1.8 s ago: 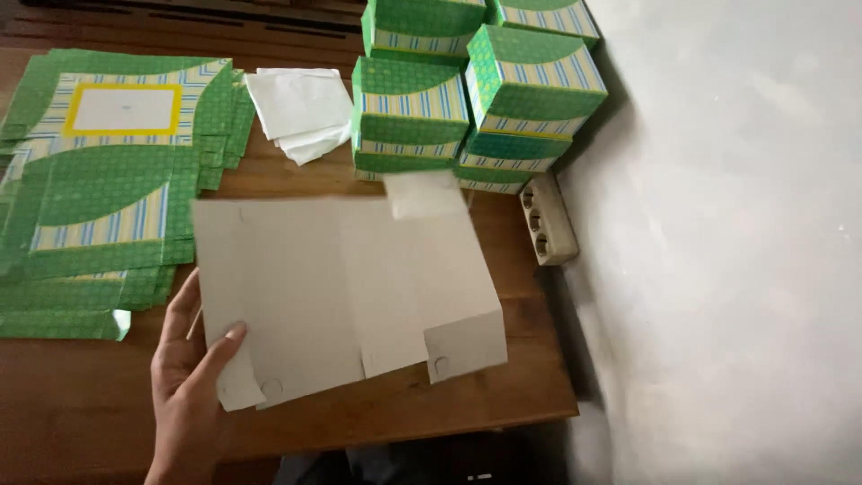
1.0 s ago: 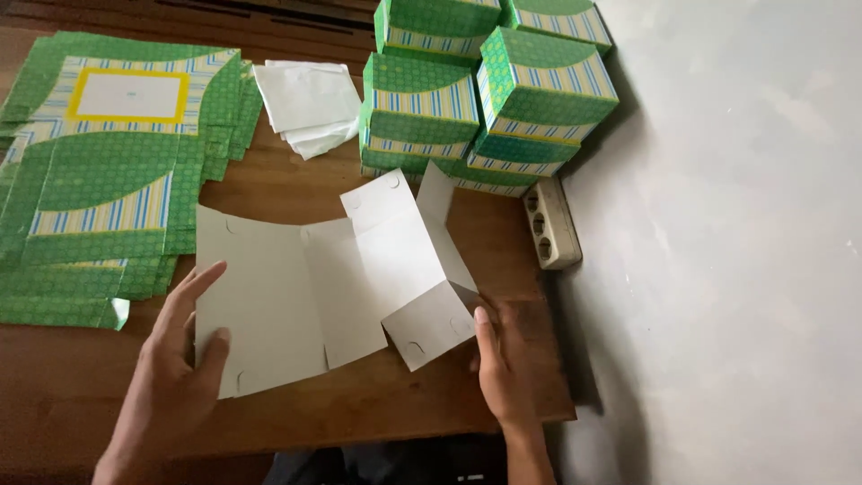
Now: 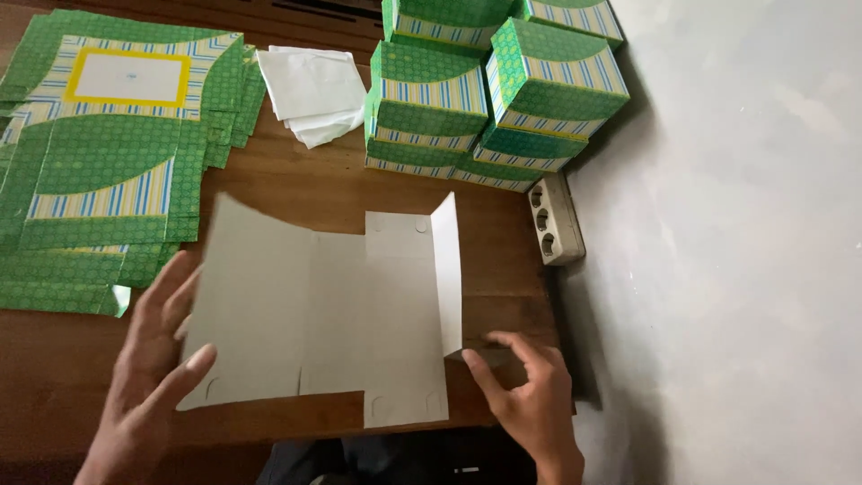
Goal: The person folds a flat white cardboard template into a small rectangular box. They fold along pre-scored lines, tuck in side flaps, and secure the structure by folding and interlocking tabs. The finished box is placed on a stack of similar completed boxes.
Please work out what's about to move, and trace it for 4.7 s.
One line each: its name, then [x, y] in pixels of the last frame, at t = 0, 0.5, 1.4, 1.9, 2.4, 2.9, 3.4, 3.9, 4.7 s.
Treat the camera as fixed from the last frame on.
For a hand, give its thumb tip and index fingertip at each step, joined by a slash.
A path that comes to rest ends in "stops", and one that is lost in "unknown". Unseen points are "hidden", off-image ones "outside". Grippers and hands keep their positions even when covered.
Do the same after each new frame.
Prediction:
white and green cardboard box template: [334, 313] [385, 305] [347, 294] [353, 292] [358, 289] [354, 289] [356, 288] [366, 279] [349, 263]
left hand: [215, 356]/[189, 257] [378, 361]/[368, 277] [283, 349]/[259, 287] [425, 399]/[426, 334] [428, 401]/[427, 333] [428, 399]/[427, 334] [418, 401]/[408, 312] [443, 330]/[470, 306] [437, 313]/[454, 301]
right hand: [471, 358]/[482, 344] [485, 345]/[481, 339] [496, 343]/[492, 328] [532, 345]/[503, 325] [475, 330]/[480, 318] [449, 325]/[447, 324] [439, 336]/[434, 337] [459, 342]/[471, 319] [456, 359]/[453, 350]

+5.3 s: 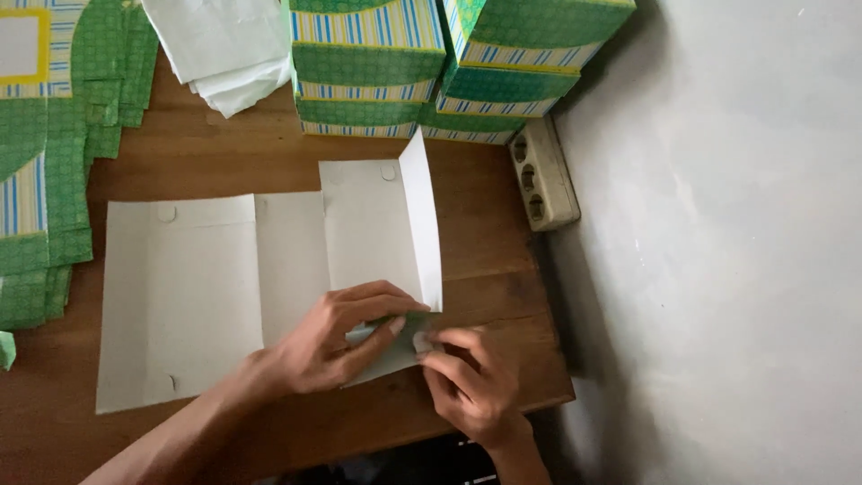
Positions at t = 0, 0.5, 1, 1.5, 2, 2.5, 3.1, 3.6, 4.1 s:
white and green cardboard box template: [296, 276] [298, 289] [300, 292] [307, 291] [300, 286] [292, 289] [294, 292] [288, 319] [299, 333]
left hand: [400, 322]/[427, 312] [405, 337]/[429, 329] [403, 356]/[433, 333] [411, 371]/[432, 336] [409, 369]/[431, 344] [404, 371]/[429, 346] [406, 379]/[420, 336] [302, 397]/[320, 343] [302, 412]/[294, 363]
right hand: [424, 350]/[421, 355] [436, 346]/[431, 358] [446, 344]/[437, 352] [446, 353]/[447, 351] [442, 347]/[449, 338] [439, 347]/[438, 334] [432, 352]/[433, 339] [456, 242]/[463, 200] [460, 319]/[463, 288]

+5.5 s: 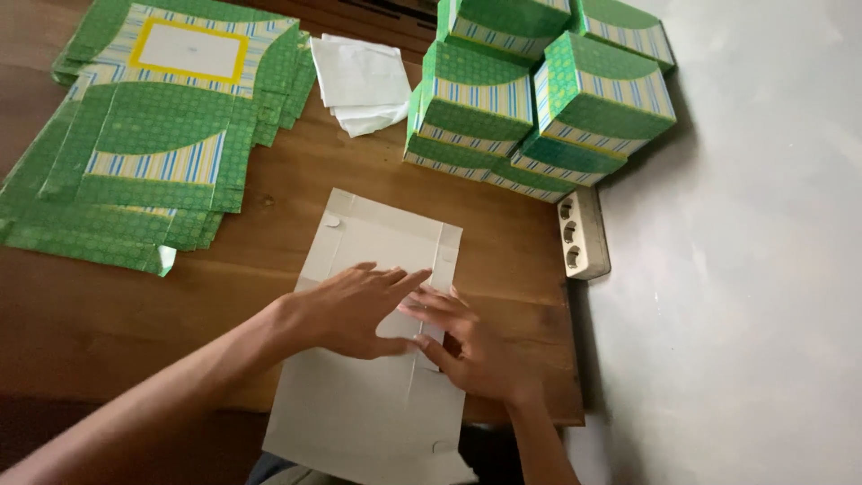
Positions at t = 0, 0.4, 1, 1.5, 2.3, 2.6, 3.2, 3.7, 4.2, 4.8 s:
white and green cardboard box template: [374, 344] [420, 305] [424, 269] [425, 265] [421, 252] [420, 246] [421, 242] [420, 236] stops
left hand: [418, 344]/[431, 271] [408, 334]/[427, 271] [302, 328]/[339, 295] [353, 303]/[346, 300] [348, 287]/[340, 287] [352, 284]/[343, 286] [347, 287]/[357, 277] [351, 288]/[351, 288] stops
right hand: [418, 338]/[399, 310] [419, 357]/[437, 299] [404, 314]/[452, 274] [422, 314]/[451, 276] [358, 358]/[358, 346] [375, 338]/[371, 332] [372, 304]/[365, 305] [373, 301]/[369, 305] stops

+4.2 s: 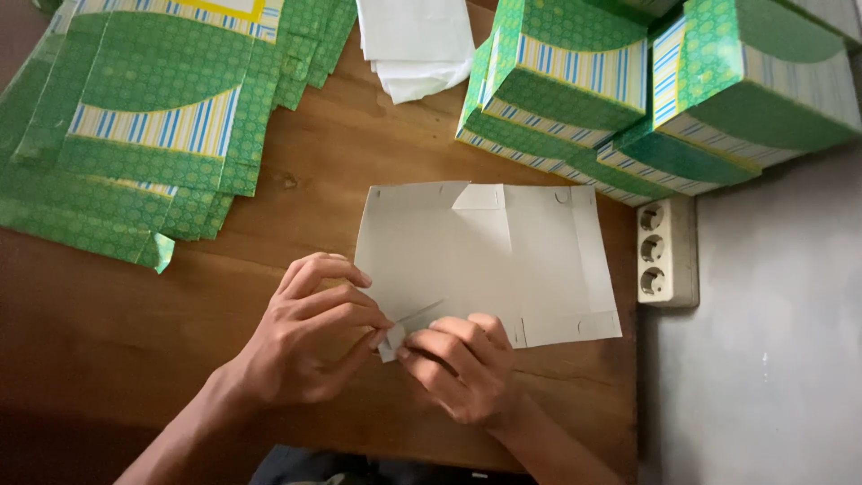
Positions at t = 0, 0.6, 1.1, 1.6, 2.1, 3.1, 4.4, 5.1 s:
left hand: [384, 328]/[382, 328] [382, 330]/[385, 330] [381, 329]/[388, 327] [378, 333]/[383, 330] [380, 333]/[385, 322] [380, 354]/[393, 332] [384, 363]/[384, 360] [390, 351]/[380, 358]
right hand: [411, 349]/[405, 352] [410, 349]/[401, 352] [414, 345]/[408, 347] [407, 358]/[403, 359] [410, 358]/[403, 353] [416, 334]/[416, 345] [400, 368]/[414, 363] [399, 362]/[407, 356]

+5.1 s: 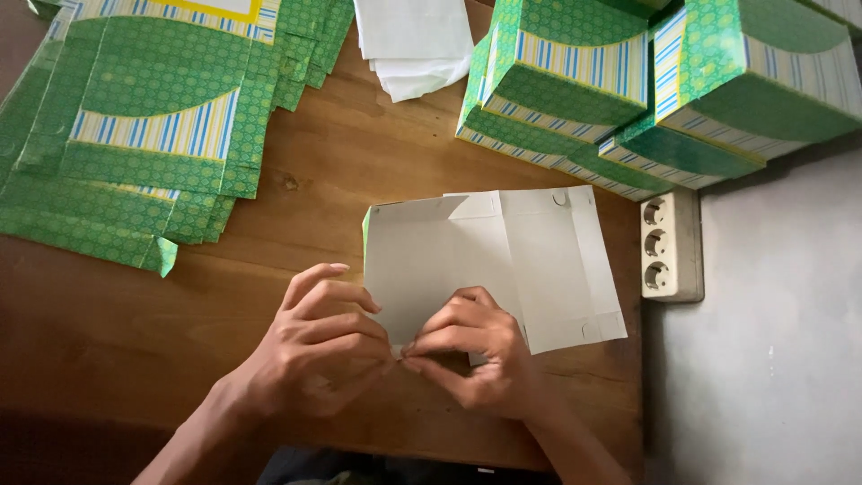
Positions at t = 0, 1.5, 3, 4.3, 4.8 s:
white and green cardboard box template: [482, 272] [510, 292] [456, 309] [453, 318] [451, 320]
left hand: [391, 352]/[381, 360] [462, 373]/[470, 347] [401, 375]/[391, 393] [394, 373]/[414, 380] [401, 379]/[420, 384]
right hand: [401, 363]/[409, 357] [550, 369]/[540, 335] [408, 353]/[410, 351] [439, 347]/[428, 332] [432, 350]/[430, 287]

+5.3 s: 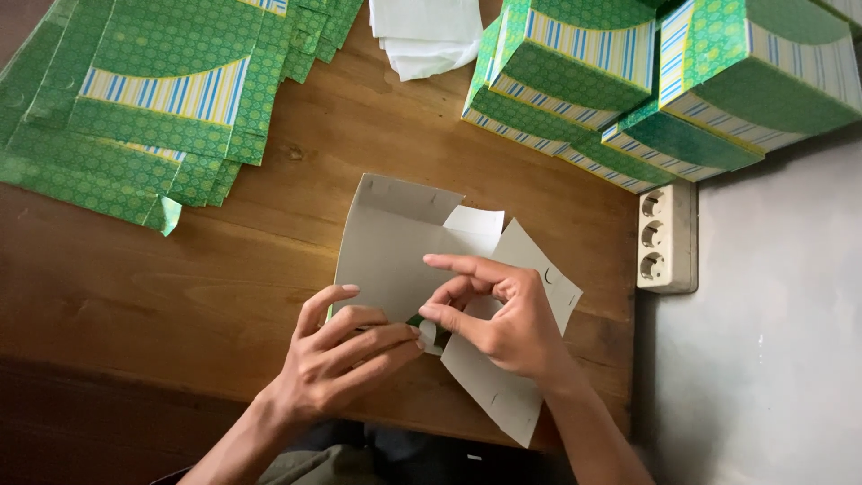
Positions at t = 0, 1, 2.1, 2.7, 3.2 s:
white and green cardboard box template: [447, 294] [453, 291] [458, 292] [462, 296] [478, 309]
left hand: [401, 338]/[414, 346] [416, 357]/[418, 367] [425, 349]/[414, 347] [408, 355]/[420, 345] [384, 334]/[397, 321]
right hand: [424, 310]/[422, 261] [442, 335]/[420, 291] [424, 361]/[404, 312] [426, 354]/[409, 315] [456, 340]/[434, 293]

